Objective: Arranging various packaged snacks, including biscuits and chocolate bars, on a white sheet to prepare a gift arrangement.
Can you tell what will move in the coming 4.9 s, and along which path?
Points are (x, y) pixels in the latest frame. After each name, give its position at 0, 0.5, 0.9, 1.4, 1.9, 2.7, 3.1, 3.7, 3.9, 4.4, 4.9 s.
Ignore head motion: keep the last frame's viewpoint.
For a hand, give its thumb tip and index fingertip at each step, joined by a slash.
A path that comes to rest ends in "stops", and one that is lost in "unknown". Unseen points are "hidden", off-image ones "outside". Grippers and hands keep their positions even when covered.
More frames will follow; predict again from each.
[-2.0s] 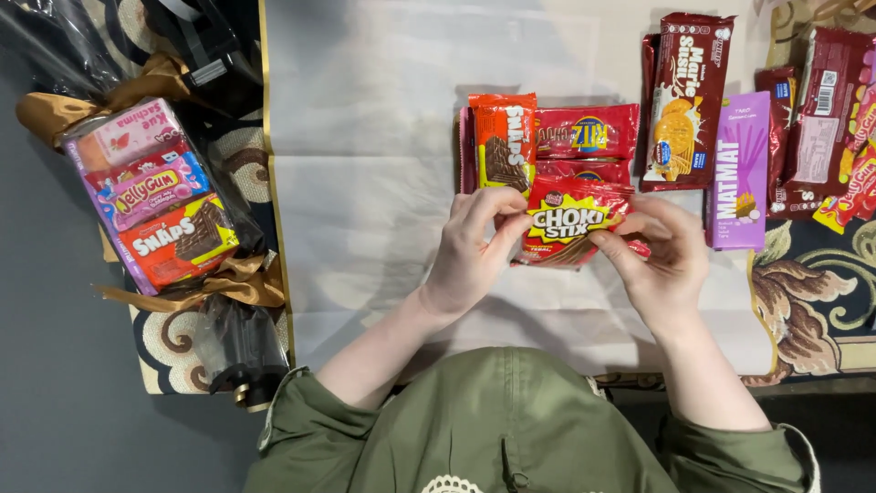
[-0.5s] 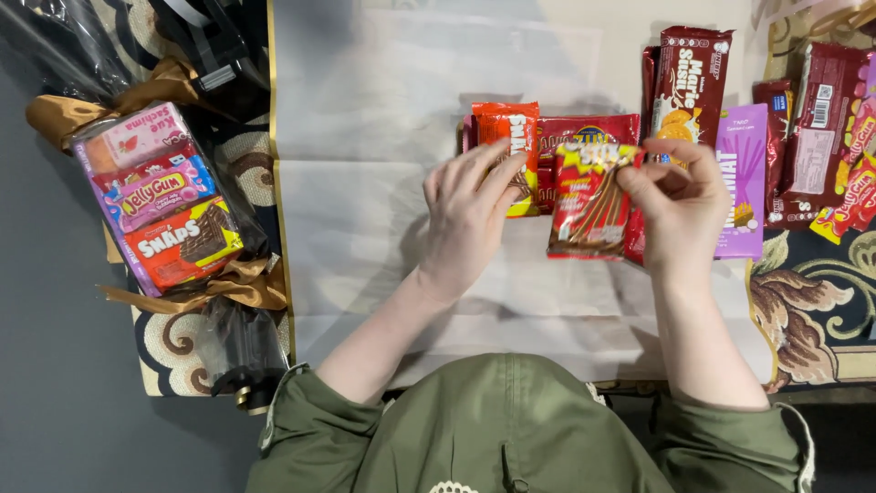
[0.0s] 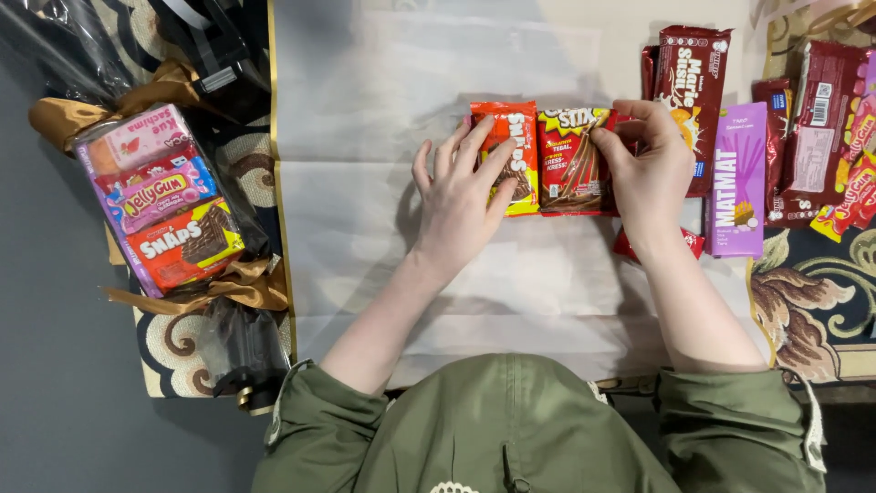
red Choki Stix packet: (575, 162) (576, 160) (578, 161) (577, 163) (579, 165) (576, 160) (586, 164) (597, 163) (595, 161) (604, 167) (602, 170)
red and yellow JellyGum packet: (849, 200) (849, 200) (849, 200) (849, 200) outside (625, 172) (626, 168) (672, 140) (672, 121) (702, 137) (680, 135)
left hand: (513, 177)/(513, 143) (549, 200)/(557, 139) (544, 201)/(562, 140) (548, 205)/(562, 144) (549, 205)/(564, 145) (544, 205)/(563, 139) (555, 205)/(551, 118) (543, 159)/(544, 139) (540, 152)/(543, 133) (590, 130)/(586, 129) (576, 130)/(574, 133)
right hand: (597, 132)/(616, 106) (593, 138)/(613, 111) (594, 137)/(611, 109) (788, 187)/(785, 176) outside (573, 197)/(581, 130) (581, 203)/(582, 133) (610, 166)/(629, 109) (624, 140)/(637, 104) (638, 143)/(652, 121) (630, 138)/(646, 139)

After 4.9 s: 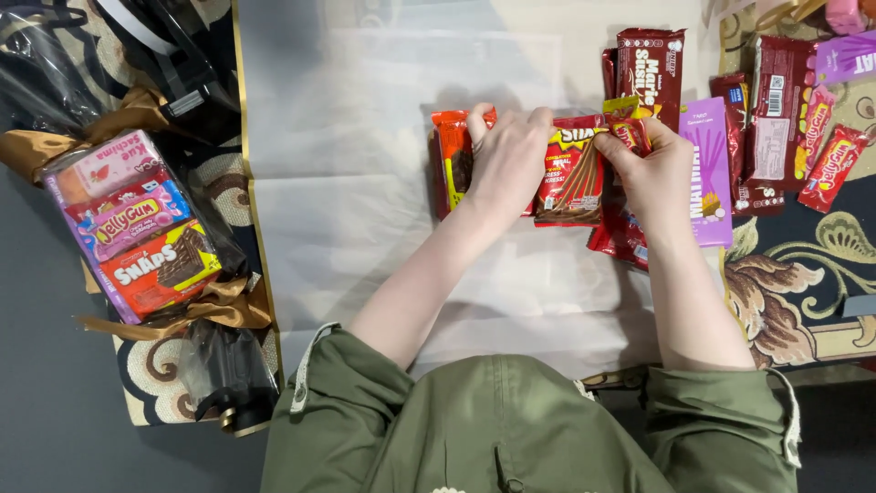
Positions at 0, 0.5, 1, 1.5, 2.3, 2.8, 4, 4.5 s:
red and yellow JellyGum packet: (627, 133) (624, 129) (615, 117) (611, 121) (553, 170) (501, 134) (501, 175) (450, 190)
left hand: (544, 132)/(542, 136) (502, 159)/(501, 140) (543, 192)/(543, 136) (556, 207)/(558, 142) (542, 159)/(524, 173) (490, 135)/(494, 128) (492, 133)/(506, 137) (449, 142)/(466, 151)
right hand: (596, 138)/(612, 138) (590, 137)/(606, 135) (586, 126)/(603, 121) (583, 128)/(604, 128) (589, 195)/(586, 154) (775, 195)/(787, 137) (551, 232)/(568, 159) (557, 211)/(563, 122)

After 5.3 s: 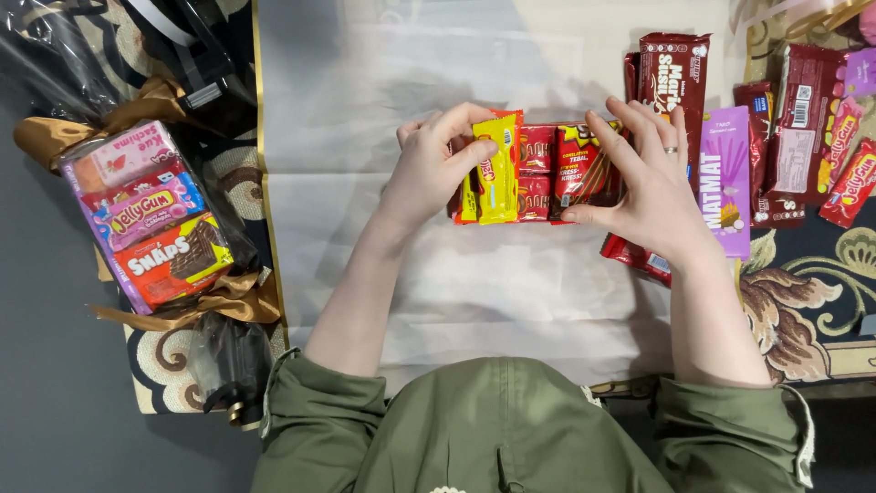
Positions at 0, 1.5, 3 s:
red and yellow JellyGum packet: (495, 170) (498, 177) (620, 145)
left hand: (489, 142)/(500, 125) (473, 200)/(478, 140) (510, 189)/(496, 135)
right hand: (565, 218)/(590, 117) (493, 235)/(500, 143) (623, 186)/(635, 169)

